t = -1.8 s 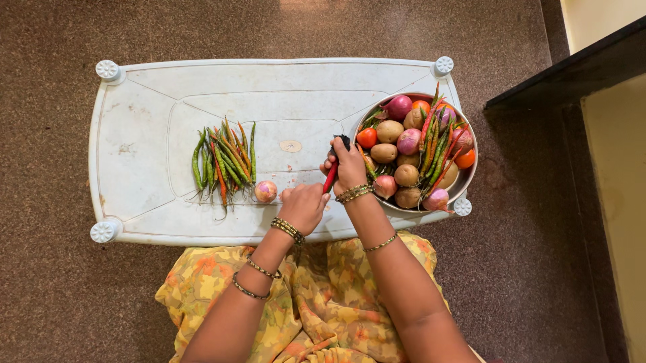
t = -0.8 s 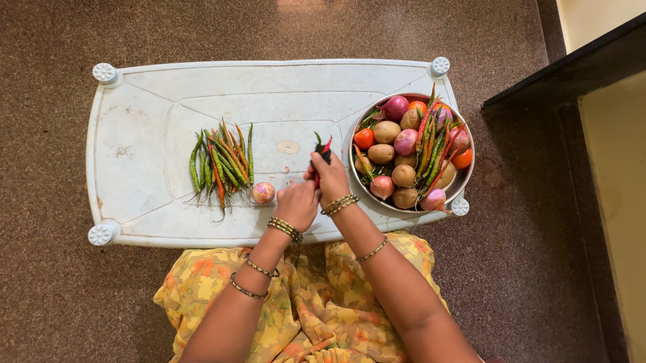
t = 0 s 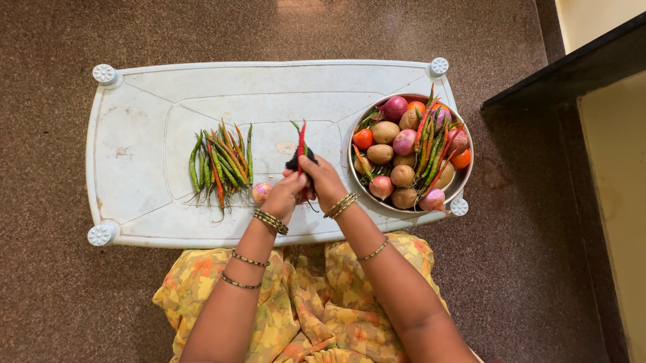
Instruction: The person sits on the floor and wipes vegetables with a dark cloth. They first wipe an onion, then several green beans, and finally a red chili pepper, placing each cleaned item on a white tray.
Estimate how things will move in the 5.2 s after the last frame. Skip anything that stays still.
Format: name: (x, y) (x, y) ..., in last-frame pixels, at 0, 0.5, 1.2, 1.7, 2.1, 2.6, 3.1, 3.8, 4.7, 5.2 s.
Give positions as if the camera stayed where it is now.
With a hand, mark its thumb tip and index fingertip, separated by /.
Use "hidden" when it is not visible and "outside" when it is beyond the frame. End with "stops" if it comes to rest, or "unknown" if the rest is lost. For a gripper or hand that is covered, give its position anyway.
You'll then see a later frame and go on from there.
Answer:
dark cloth: (301, 160) (300, 163) (332, 149) (294, 168) (305, 163) (339, 143) (301, 156) (303, 156) (309, 152) (301, 163)
red and green chili pair: (301, 155) (301, 155) (324, 168) (302, 154) (314, 155) (329, 176) (304, 160) (307, 156) (307, 162) (308, 156)
left hand: (304, 175)/(311, 181) (304, 178)/(309, 184) (318, 189)/(315, 200) (293, 186)/(292, 187) (303, 190)/(302, 187) (323, 197)/(316, 198) (302, 178)/(301, 186) (297, 173)/(296, 177) (305, 183)/(305, 195) (302, 191)/(299, 188)
right hand: (305, 157)/(297, 166) (306, 158)/(293, 164) (337, 140)/(326, 147) (292, 170)/(287, 173) (302, 164)/(300, 166) (336, 140)/(333, 145) (310, 148)/(297, 164) (302, 156)/(299, 162) (307, 152)/(303, 158) (297, 166)/(296, 165)

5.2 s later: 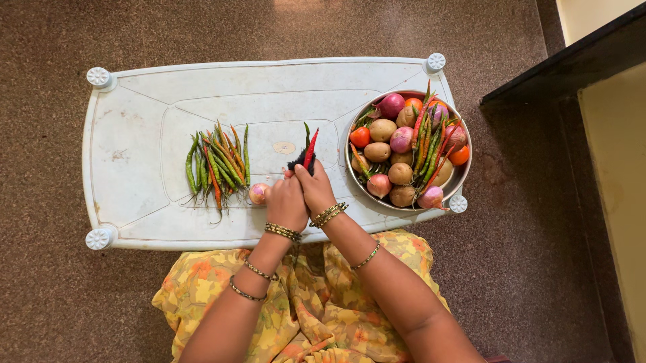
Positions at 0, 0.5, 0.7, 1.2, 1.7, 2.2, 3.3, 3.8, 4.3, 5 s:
dark cloth: (301, 162) (323, 151) (335, 143) (292, 168) (303, 163) (326, 147) (295, 160) (302, 154) (338, 137) (293, 161)
red and green chili pair: (308, 155) (323, 169) (329, 179) (293, 152) (309, 155) (323, 172) (302, 155) (307, 154) (324, 174) (294, 147)
left hand: (303, 190)/(299, 188) (319, 195)/(315, 194) (325, 199)/(318, 199) (289, 186)/(287, 184) (302, 188)/(301, 185) (319, 192)/(313, 193) (294, 172)/(294, 186) (294, 173)/(295, 190) (315, 185)/(316, 200) (292, 172)/(293, 178)
right hand: (297, 165)/(296, 164) (320, 149)/(321, 151) (334, 139)/(332, 145) (288, 173)/(286, 173) (300, 165)/(299, 164) (321, 144)/(319, 146) (306, 156)/(289, 172) (301, 160)/(293, 166) (338, 131)/(333, 142) (294, 163)/(286, 164)

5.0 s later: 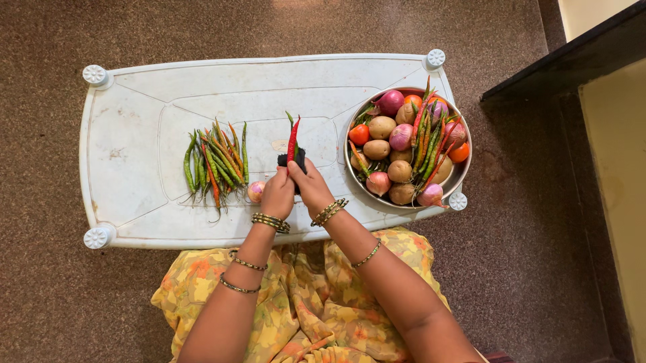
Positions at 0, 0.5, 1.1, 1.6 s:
dark cloth: (292, 160) (300, 159) (310, 156) (335, 138)
red and green chili pair: (293, 146) (305, 149) (313, 154) (328, 176)
left hand: (291, 171)/(292, 177) (304, 188)/(300, 183) (309, 187)/(308, 183) (326, 195)/(319, 195)
right hand: (292, 162)/(285, 163) (298, 162)/(295, 160) (305, 154)/(304, 150) (330, 136)/(326, 135)

